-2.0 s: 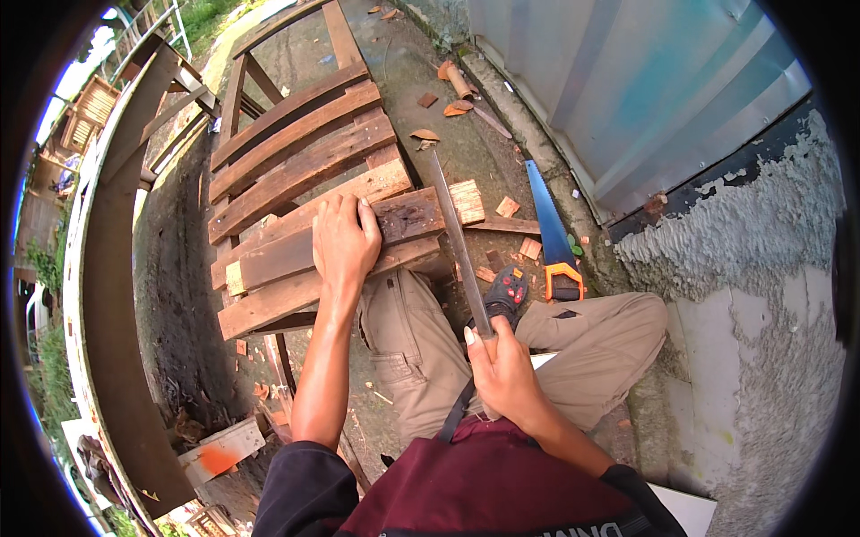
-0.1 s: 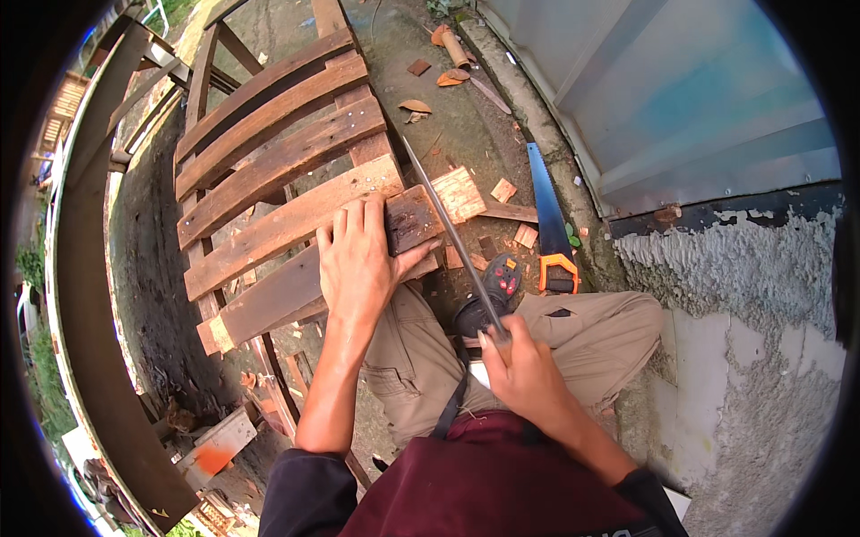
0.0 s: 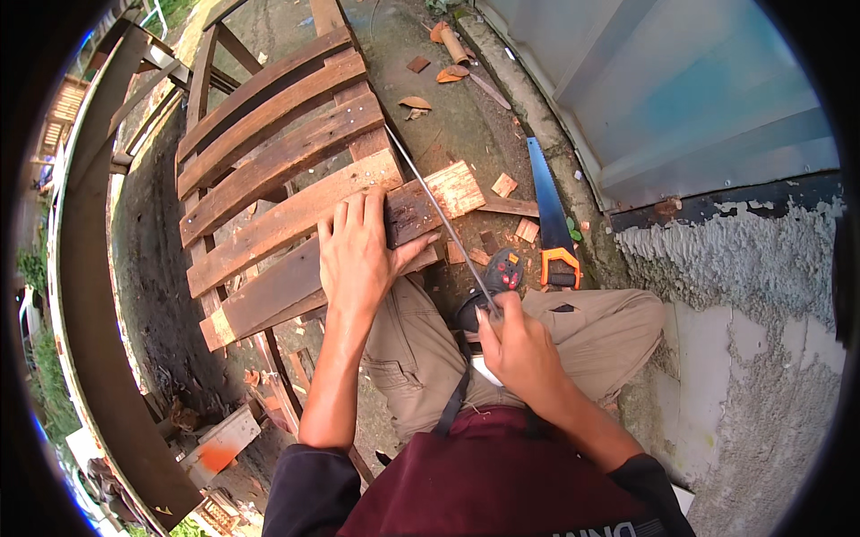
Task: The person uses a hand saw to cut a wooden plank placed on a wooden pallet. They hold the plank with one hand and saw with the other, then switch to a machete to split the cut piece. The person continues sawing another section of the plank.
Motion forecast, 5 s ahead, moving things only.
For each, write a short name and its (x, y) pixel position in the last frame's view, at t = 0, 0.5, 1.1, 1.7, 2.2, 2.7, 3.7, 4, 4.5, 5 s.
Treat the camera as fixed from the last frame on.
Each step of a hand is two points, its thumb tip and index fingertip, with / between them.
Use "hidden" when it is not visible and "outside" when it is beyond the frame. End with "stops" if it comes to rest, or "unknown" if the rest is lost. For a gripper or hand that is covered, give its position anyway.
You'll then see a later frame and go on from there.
machete with wooden handle: (454, 238) (460, 229) (454, 234) (528, 227) (503, 210) (504, 224) (509, 218) (536, 213) (530, 217) (502, 231)
dark wooden plank with notched ends: (343, 259) (343, 245) (346, 248) (337, 245) (333, 250) (337, 247) stops
left hand: (430, 242)/(380, 195) (427, 224)/(372, 185) (420, 233)/(374, 191) (425, 223)/(374, 184) (373, 190)/(362, 192) stops
right hand: (481, 317)/(498, 303) (482, 305)/(492, 294) (487, 297)/(503, 285) (537, 275)/(528, 273) (501, 259)/(502, 229) (502, 267)/(501, 245) (499, 267)/(499, 247) (513, 262)/(513, 244) (509, 273)/(509, 254) (504, 274)/(506, 259)

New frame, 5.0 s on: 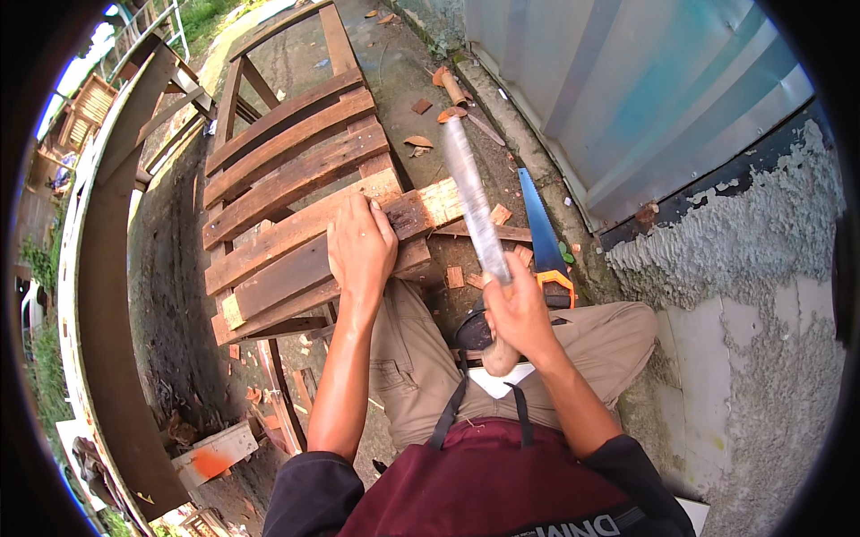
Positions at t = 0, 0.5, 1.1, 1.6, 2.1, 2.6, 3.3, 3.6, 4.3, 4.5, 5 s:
machete with wooden handle: (486, 242) (478, 247) (477, 260) (492, 259) (506, 253) (477, 285) (524, 276) (516, 236) (505, 228) stops
left hand: (374, 208)/(367, 211) (376, 207)/(368, 212) (374, 210)/(367, 214) (373, 208)/(366, 213) (373, 209)/(365, 214) (374, 209)/(367, 213) (421, 240)/(375, 203) (415, 238)/(373, 203) (419, 241)/(372, 204) (421, 224)/(373, 190) (416, 209)/(376, 193)
right hand: (490, 279)/(491, 267) (485, 277)/(487, 268) (474, 298)/(473, 287) (481, 291)/(480, 284) (480, 294)/(479, 287) (493, 316)/(484, 266) (512, 287)/(526, 262) (516, 274)/(526, 259) (527, 286)/(543, 283) (533, 275)/(540, 276) (541, 280)/(547, 264)

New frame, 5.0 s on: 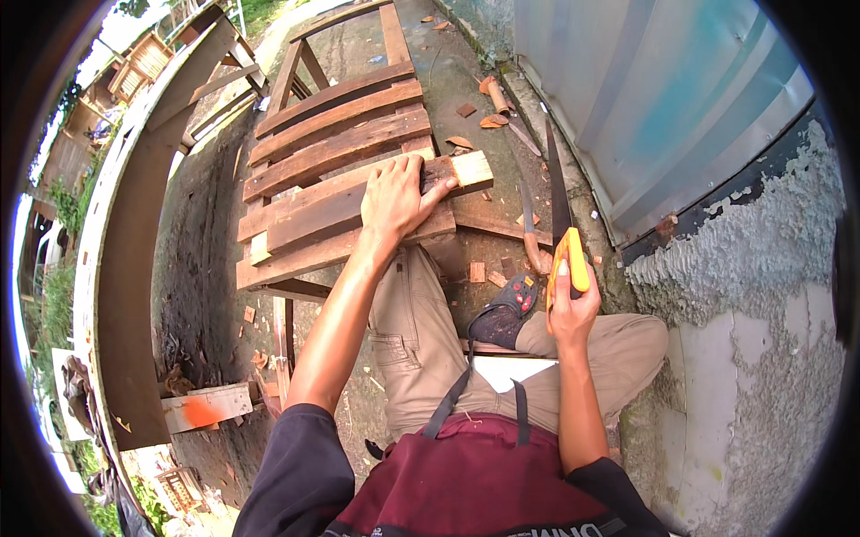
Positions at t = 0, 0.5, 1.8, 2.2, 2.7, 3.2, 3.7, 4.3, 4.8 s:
hand saw with orange handle: (562, 222) (471, 219) (445, 152) (440, 146) (445, 148) (443, 148) (433, 140) (418, 143) (477, 221)
left hand: (449, 184)/(414, 167) (428, 167)/(411, 168) (426, 167)/(412, 169) (426, 170)/(412, 171) (432, 162)/(401, 148) (424, 160)/(405, 148) (427, 161)/(407, 150) (428, 162)/(408, 155) (431, 162)/(413, 155)
right hand: (558, 267)/(565, 254) (500, 290)/(508, 267) (467, 201)/(479, 208) (460, 188)/(470, 193) (470, 173)/(479, 168) (475, 166)/(477, 175) (463, 158)/(469, 169) (452, 172)/(464, 184) (516, 331)/(521, 322)

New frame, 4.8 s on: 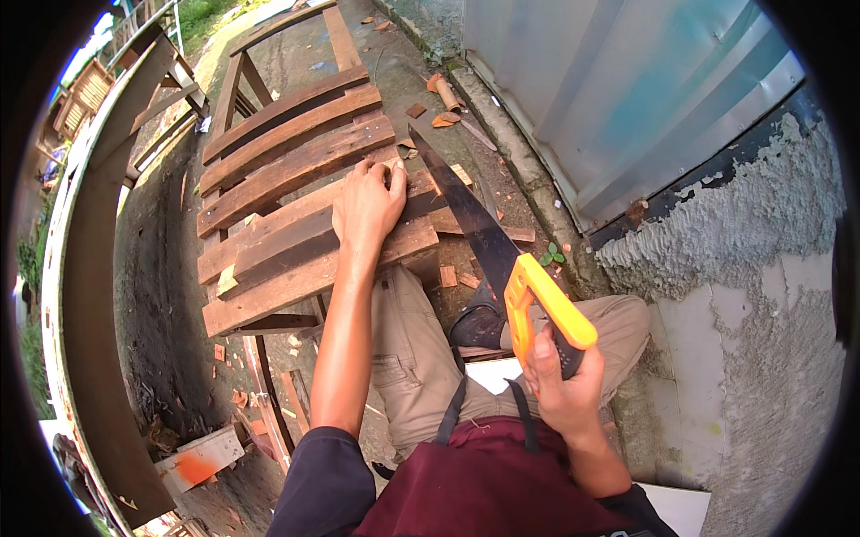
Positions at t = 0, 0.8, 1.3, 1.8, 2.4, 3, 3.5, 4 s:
hand saw with orange handle: (489, 246) (469, 247) (475, 258) (471, 270) (447, 216) (450, 224) (437, 171) (480, 235)
dark wooden plank with notched ends: (343, 228) (337, 217) (336, 218) (338, 221) (338, 221) (340, 215) (338, 212) (331, 217)
left hand: (400, 173)/(378, 167) (389, 161)/(368, 170) (376, 160)/(362, 168) (379, 148)/(350, 164) stops
right hand: (527, 345)/(527, 334) (489, 340)/(498, 343) (499, 345)/(499, 347) (491, 365)/(496, 370) (464, 292)/(470, 304) (468, 309)/(470, 313) (456, 256)/(459, 265) (495, 328)/(493, 338)

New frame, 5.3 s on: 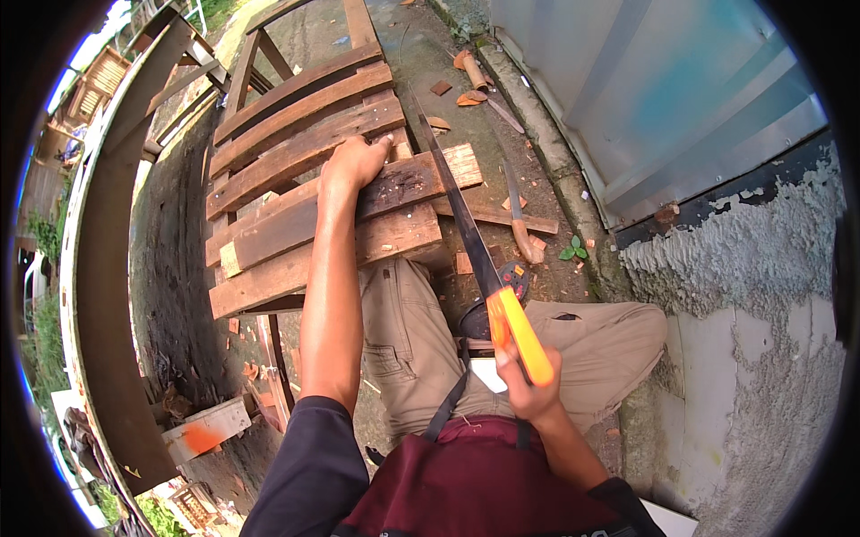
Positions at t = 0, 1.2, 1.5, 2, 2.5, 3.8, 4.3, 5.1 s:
hand saw with orange handle: (476, 248) (484, 307) (441, 165) (444, 137) (456, 207) (454, 187) (436, 163) (472, 292)
right hand: (494, 350)/(498, 358) (493, 388)/(490, 378) (450, 251)/(455, 267) (455, 224)/(459, 242) (469, 295)/(474, 308) (464, 280)/(471, 296) (453, 247)/(460, 264) (479, 393)/(481, 393)

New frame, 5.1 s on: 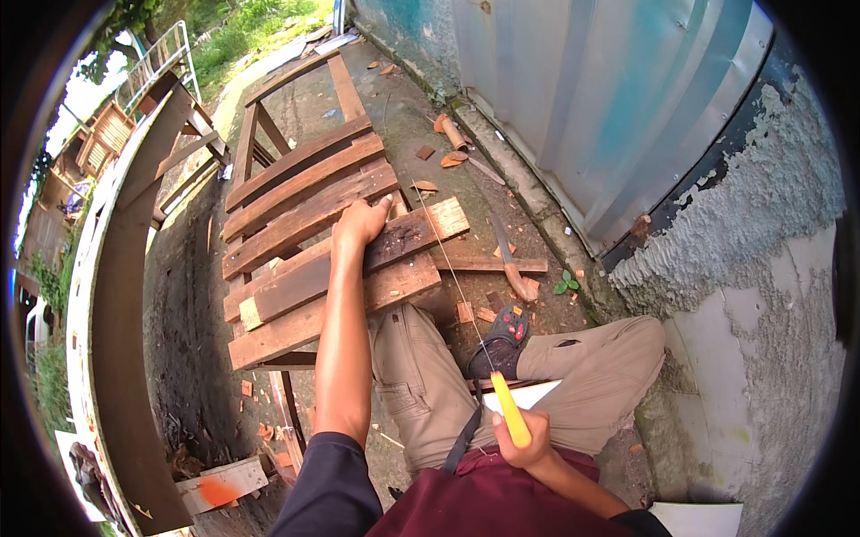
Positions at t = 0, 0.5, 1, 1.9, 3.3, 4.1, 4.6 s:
hand saw with orange handle: (474, 322) (461, 281) (444, 234) (475, 304) (443, 235) (477, 337) (467, 297)
right hand: (492, 413)/(494, 413) (481, 374)/(482, 372) (466, 313)/(474, 327) (496, 385)/(502, 394) (467, 314)/(472, 328) (497, 424)/(499, 423) (485, 389)/(490, 390)

